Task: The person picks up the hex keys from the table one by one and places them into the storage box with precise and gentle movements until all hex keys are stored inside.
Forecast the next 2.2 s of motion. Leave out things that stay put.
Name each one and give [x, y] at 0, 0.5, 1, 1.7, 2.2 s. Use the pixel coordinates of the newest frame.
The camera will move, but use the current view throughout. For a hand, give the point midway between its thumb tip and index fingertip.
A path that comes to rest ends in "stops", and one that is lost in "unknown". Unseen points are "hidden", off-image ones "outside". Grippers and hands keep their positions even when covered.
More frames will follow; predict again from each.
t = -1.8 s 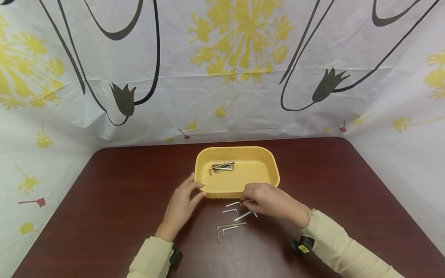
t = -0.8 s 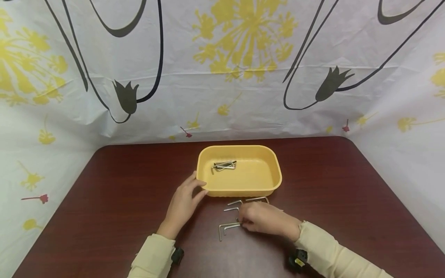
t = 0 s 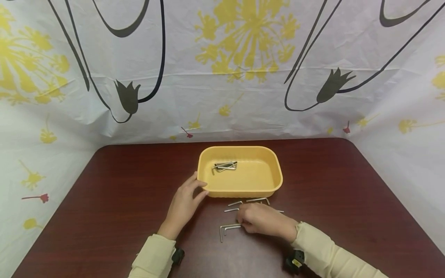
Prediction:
long silver hex key: [231, 225] [232, 222] [232, 212] [239, 173] [237, 161]
right hand: [248, 224] [249, 221] [252, 210] [258, 175] [255, 163]

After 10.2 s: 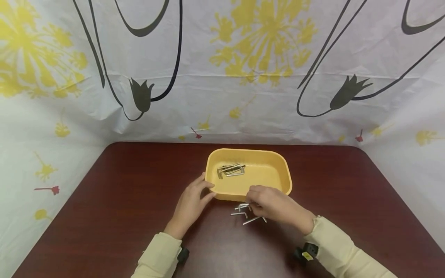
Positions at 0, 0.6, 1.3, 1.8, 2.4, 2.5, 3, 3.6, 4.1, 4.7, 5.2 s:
short silver hex key: [245, 205] [255, 178] [252, 164] [246, 159] [234, 159] [234, 160] [228, 165] stops
right hand: [256, 206] [266, 179] [260, 165] [255, 161] [244, 159] [245, 158] [238, 161] [238, 163] [239, 162] [242, 160] [247, 161]

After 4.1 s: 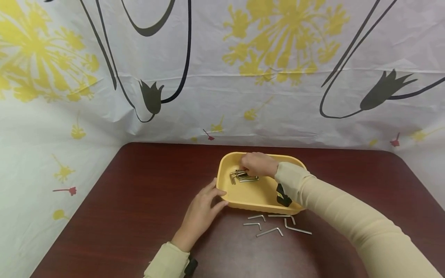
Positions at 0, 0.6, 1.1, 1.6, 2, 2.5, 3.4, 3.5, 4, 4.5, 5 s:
right hand: [253, 168] [257, 166] [262, 167] [270, 175] [276, 182] [282, 194] [288, 207] [289, 210] [289, 224] [281, 237] [279, 233]

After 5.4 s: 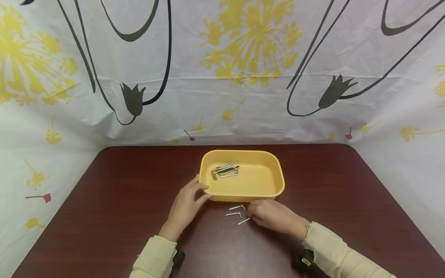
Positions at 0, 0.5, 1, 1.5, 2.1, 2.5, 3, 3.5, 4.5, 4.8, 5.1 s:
medium silver hex key: [246, 220] [246, 219] [246, 219] [247, 217] [248, 210] [248, 191] [246, 176] [241, 165] [230, 160] [224, 161] [221, 165]
right hand: [257, 218] [257, 217] [258, 217] [261, 216] [262, 207] [262, 190] [260, 176] [253, 164] [242, 157] [236, 156] [234, 158]

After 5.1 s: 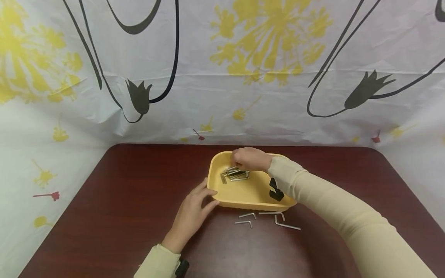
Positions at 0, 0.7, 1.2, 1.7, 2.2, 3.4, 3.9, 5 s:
right hand: [245, 162] [243, 166] [244, 166] [247, 166] [255, 164] [275, 188] [282, 197] [292, 232]

